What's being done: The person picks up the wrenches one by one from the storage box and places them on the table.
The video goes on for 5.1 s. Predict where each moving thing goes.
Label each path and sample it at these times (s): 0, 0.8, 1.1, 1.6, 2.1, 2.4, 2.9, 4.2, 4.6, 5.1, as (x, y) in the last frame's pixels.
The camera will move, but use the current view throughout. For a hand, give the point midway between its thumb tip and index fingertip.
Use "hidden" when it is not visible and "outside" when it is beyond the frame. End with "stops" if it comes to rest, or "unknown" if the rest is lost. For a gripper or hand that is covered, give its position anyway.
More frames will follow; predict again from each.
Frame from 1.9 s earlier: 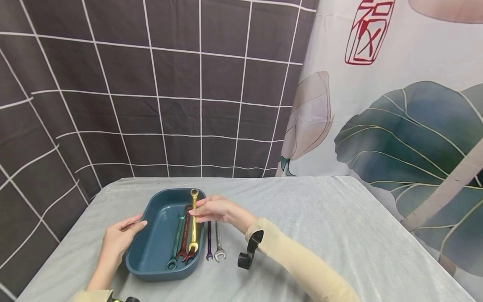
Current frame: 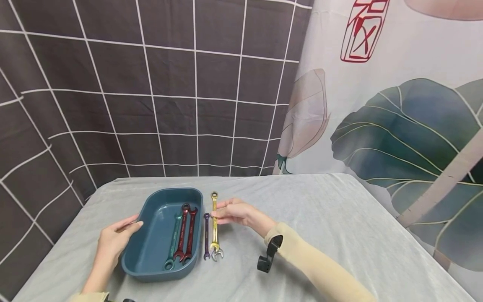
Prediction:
gold wrench: (215, 221) (222, 223) (224, 223) (227, 224) (226, 226) stops
right hand: (215, 213) (222, 215) (224, 215) (227, 217) (227, 220) (227, 221) (227, 222) (228, 221) (228, 218) (225, 214)

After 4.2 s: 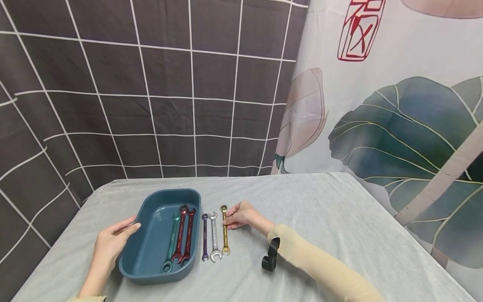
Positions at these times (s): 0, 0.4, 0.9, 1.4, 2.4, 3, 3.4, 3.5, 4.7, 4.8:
right hand: (227, 222) (226, 218) (223, 215) (219, 212) (206, 212) (192, 214) (187, 215) (185, 215) (176, 218) (175, 218)

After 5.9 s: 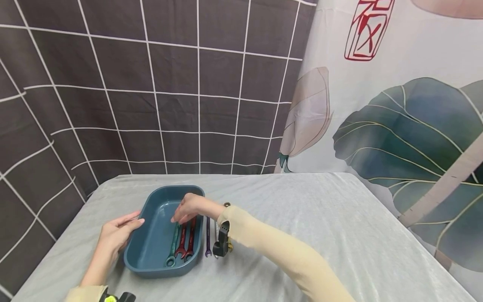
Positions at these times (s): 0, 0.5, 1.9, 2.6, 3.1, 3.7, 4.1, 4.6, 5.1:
right hand: (175, 220) (175, 224) (171, 226) (171, 233) (170, 233) stops

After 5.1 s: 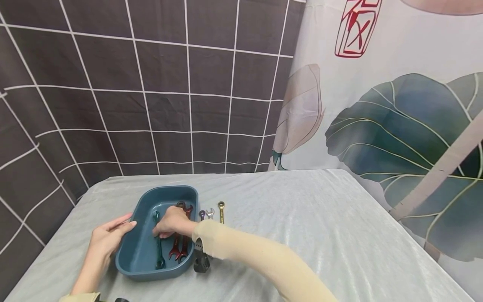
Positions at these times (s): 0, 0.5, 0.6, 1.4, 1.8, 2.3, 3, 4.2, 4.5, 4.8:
green wrench: (158, 240) (158, 239) (158, 239) (157, 235) (155, 236) (156, 236) (158, 233) (171, 220) (173, 218) (177, 217)
right hand: (159, 235) (159, 235) (159, 235) (155, 227) (153, 227) (153, 228) (155, 226) (169, 211) (171, 207) (176, 206)

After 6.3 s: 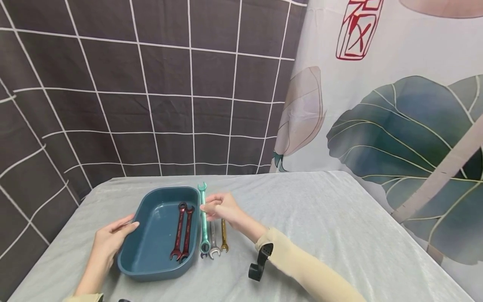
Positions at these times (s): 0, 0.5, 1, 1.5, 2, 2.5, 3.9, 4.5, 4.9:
green wrench: (204, 217) (212, 222) (220, 225) (225, 228) (230, 227) (232, 228) stops
right hand: (204, 207) (212, 212) (220, 215) (226, 218) (230, 218) (233, 217) stops

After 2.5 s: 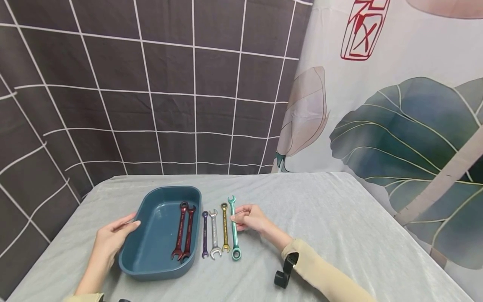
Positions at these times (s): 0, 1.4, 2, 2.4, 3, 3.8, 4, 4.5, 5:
right hand: (235, 218) (236, 221) (237, 221) (238, 219) (235, 219) (227, 221) (225, 220) (219, 217) (209, 216)

